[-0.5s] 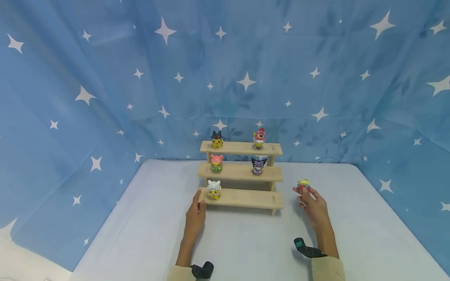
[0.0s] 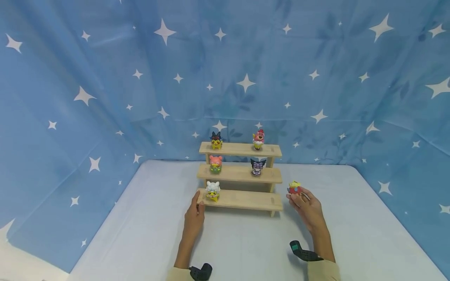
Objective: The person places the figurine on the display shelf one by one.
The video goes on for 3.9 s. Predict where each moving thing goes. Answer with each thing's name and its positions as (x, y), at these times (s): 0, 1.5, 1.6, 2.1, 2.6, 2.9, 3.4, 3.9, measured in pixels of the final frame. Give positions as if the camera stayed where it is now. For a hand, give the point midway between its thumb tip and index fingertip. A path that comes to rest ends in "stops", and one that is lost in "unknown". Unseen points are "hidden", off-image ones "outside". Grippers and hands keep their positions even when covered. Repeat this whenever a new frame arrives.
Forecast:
red and yellow-green alien figurine: (295, 189) (258, 192) stops
right hand: (299, 192) (263, 195) stops

